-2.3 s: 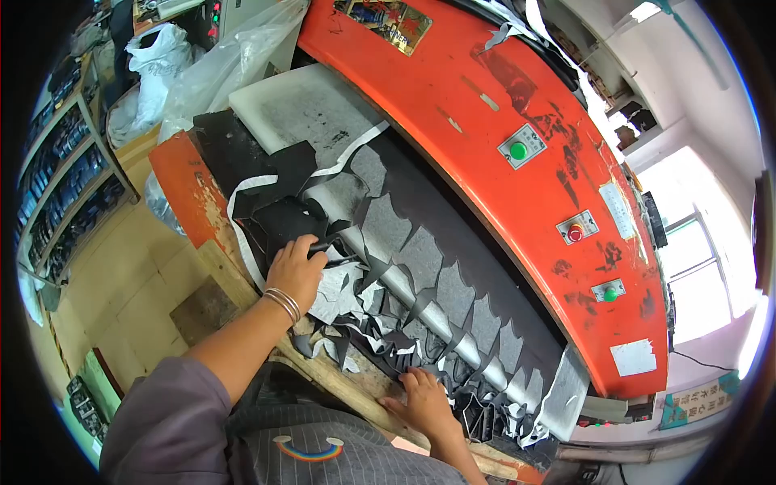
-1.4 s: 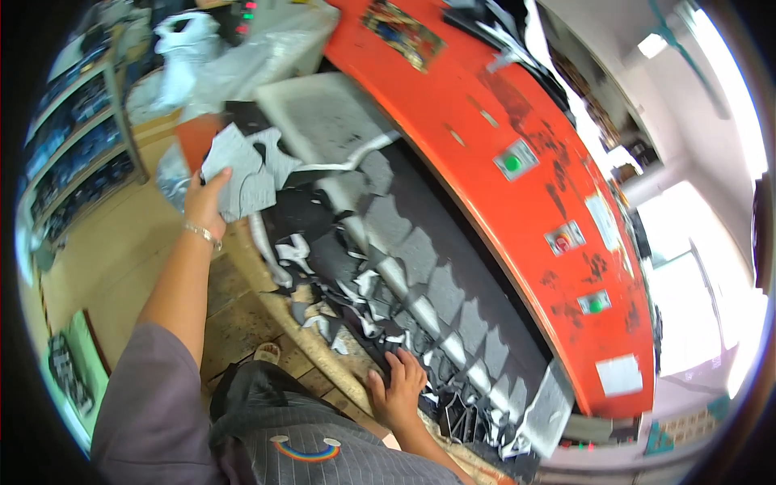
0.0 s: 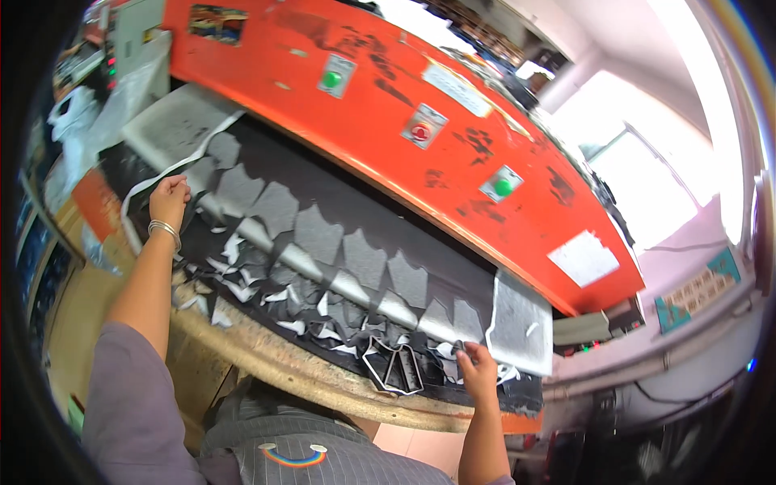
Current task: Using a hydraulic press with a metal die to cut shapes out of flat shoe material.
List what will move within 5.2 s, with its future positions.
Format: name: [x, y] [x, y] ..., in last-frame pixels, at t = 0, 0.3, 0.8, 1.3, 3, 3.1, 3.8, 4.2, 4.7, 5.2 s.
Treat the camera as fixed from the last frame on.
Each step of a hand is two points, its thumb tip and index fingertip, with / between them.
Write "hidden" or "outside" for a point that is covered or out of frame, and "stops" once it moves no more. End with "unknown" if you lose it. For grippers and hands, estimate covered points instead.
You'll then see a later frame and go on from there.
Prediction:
metal cutting die: [393, 367] [393, 367] [393, 367] [393, 367] [346, 284] [344, 277] [243, 154] [238, 148] stops
large black sheet of shoe material: [352, 230] [366, 222] [358, 211] [356, 217] [318, 197] stops
left hand: [182, 181]/[185, 179] [252, 144]/[248, 149] [253, 139]/[240, 132] [229, 160]/[216, 154] [220, 202]/[222, 195] [221, 188]/[224, 182] [203, 153]/[209, 127] [201, 153]/[207, 126] stops
right hand: [459, 355]/[465, 347] [484, 325]/[502, 328] [475, 317]/[488, 329] [481, 338]/[496, 343] [366, 287]/[372, 287] [361, 278]/[368, 281] [247, 144]/[252, 153] [225, 159]/[253, 145] [225, 171]/[251, 143] [228, 173]/[253, 144]

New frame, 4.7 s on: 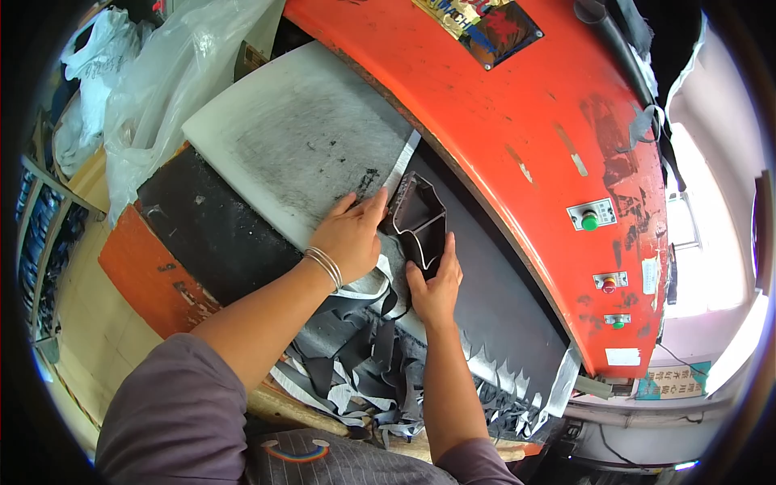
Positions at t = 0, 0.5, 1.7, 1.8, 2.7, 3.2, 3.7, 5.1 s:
metal cutting die: [418, 221] [418, 225] [413, 219] [421, 223] hidden hidden [442, 243] [455, 290]
left hand: [371, 232]/[381, 187] [371, 227]/[380, 175] [370, 231]/[382, 183] [374, 231]/[386, 183] [548, 312]/[523, 310] [394, 382]/[376, 377] [379, 358]/[371, 329] [287, 378]/[287, 359]
right hand: [410, 267]/[452, 236] [416, 273]/[456, 239] [411, 270]/[451, 241] [414, 271]/[455, 242] [631, 354]/[629, 356] [607, 315]/[629, 296] [458, 279]/[476, 241] [443, 313]/[469, 285]

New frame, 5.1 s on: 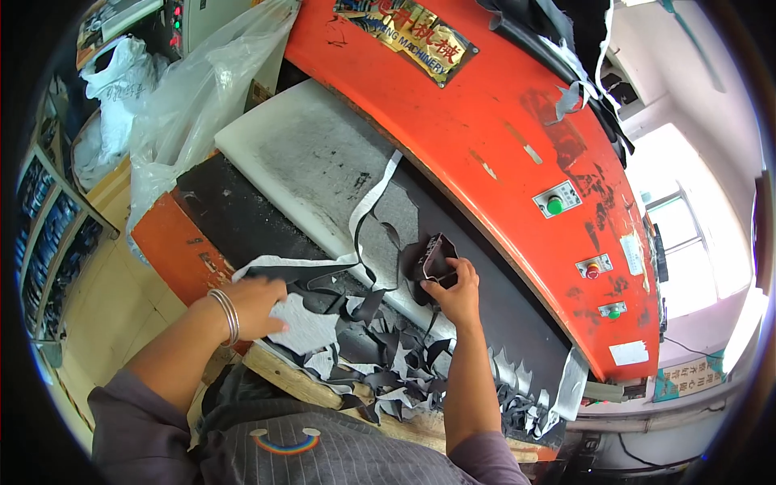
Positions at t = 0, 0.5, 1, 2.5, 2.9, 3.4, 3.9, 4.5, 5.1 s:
black and grey cut shoe piece: [303, 325] [296, 310] [296, 310] [296, 310] [296, 310] [296, 310] [296, 310] hidden hidden
left hand: [283, 323]/[285, 307] [394, 257]/[409, 235] [382, 271]/[397, 257] [390, 290]/[397, 266] [394, 286]/[398, 265] [391, 284]/[395, 267] [387, 286]/[391, 271] [394, 257]/[403, 245] [389, 257]/[400, 247]
right hand: [426, 286]/[449, 263] [425, 312]/[464, 286] [445, 262]/[455, 249] [408, 304]/[448, 288] [407, 301]/[449, 288] [427, 251]/[415, 235] [454, 266]/[454, 275] [415, 290]/[451, 270] [409, 299]/[432, 282]

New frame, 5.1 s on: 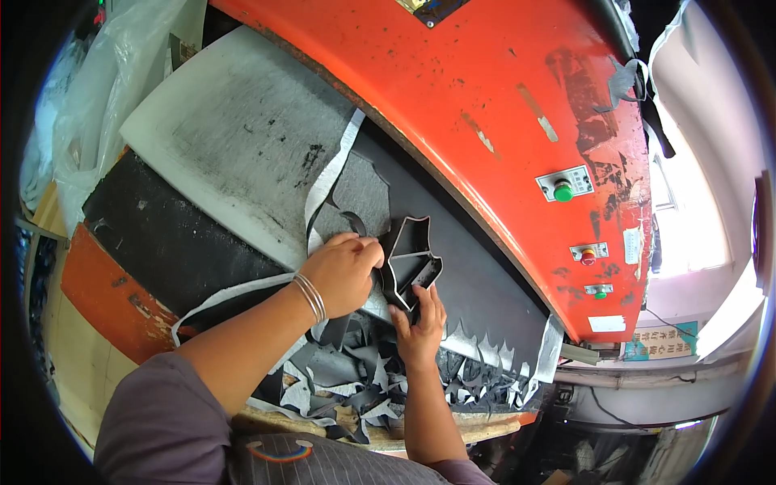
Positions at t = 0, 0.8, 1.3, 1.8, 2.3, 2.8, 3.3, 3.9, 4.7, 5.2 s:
metal cutting die: [410, 262] [410, 260] [411, 260] [409, 273] [417, 263] [417, 263] [417, 263] [415, 274] [474, 312] [474, 312]
left hand: [363, 272]/[376, 259] [363, 266]/[375, 254] [357, 266]/[367, 253] [361, 283]/[371, 268] [357, 267]/[369, 257] [357, 266]/[371, 255] [360, 276]/[373, 260] [365, 282]/[377, 262] [371, 278]/[376, 264] [582, 274]/[563, 272]
right hand: [389, 311]/[416, 290] [388, 310]/[432, 267] [393, 318]/[452, 272] [388, 318]/[430, 277] [410, 370]/[446, 343] [425, 409]/[445, 396] [403, 326]/[451, 290] [393, 314]/[434, 272] [405, 322]/[454, 277] [628, 327]/[627, 332]

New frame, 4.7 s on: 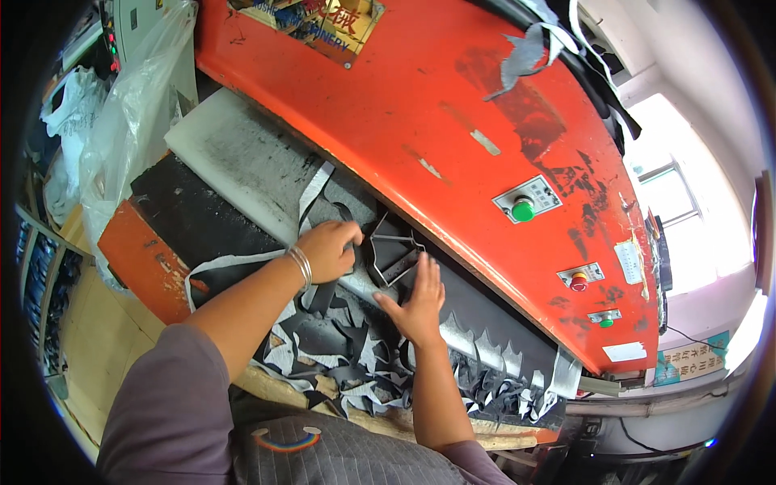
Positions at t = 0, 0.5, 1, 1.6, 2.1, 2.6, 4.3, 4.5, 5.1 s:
metal cutting die: [393, 249] [393, 249] [393, 249] [393, 249] [393, 249] [391, 269] [442, 283] stops
black and grey cut shoe piece: hidden [290, 252] [290, 252] [290, 252] [290, 252] [277, 306] [375, 337] stops
left hand: [350, 251]/[355, 239] [548, 241]/[527, 241] [527, 271]/[513, 271] [389, 364]/[369, 362] [378, 370]/[360, 366] [277, 333]/[266, 309] [394, 306]/[405, 287] [398, 295]/[407, 285] [401, 283]/[412, 276]
right hand: [384, 299]/[431, 259] [638, 323]/[640, 331] [630, 315]/[631, 327] [632, 301]/[640, 299] [465, 247]/[481, 221] [386, 276]/[407, 256] [469, 303]/[464, 290] [447, 316]/[484, 288] [437, 317]/[466, 283]

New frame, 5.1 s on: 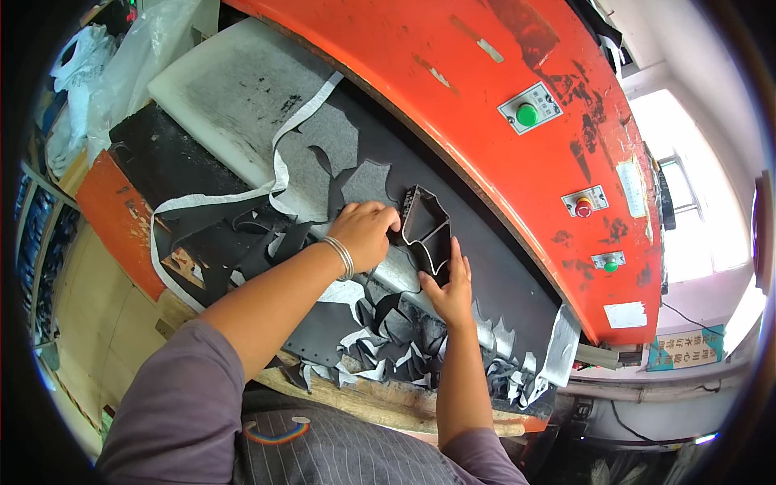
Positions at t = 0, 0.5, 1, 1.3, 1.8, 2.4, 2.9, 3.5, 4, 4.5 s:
metal cutting die: [426, 230] [425, 227] [425, 229] [424, 224] [429, 226] hidden hidden [442, 224] [411, 247] [470, 283]
left hand: [378, 234]/[391, 226] [379, 227]/[392, 216] [376, 230]/[390, 218] [377, 227]/[391, 214] [378, 227]/[390, 213] [539, 194]/[514, 202] [367, 386]/[348, 377] [396, 324]/[378, 318] [388, 267]/[411, 213] [339, 300]/[340, 277]
right hand: [421, 278]/[453, 241] [426, 285]/[463, 244] [422, 281]/[453, 245] [421, 275]/[453, 241] [423, 277]/[460, 243] [647, 312]/[647, 319] [379, 409]/[394, 381] [402, 364]/[412, 337] [397, 287]/[418, 257] [447, 314]/[469, 287]

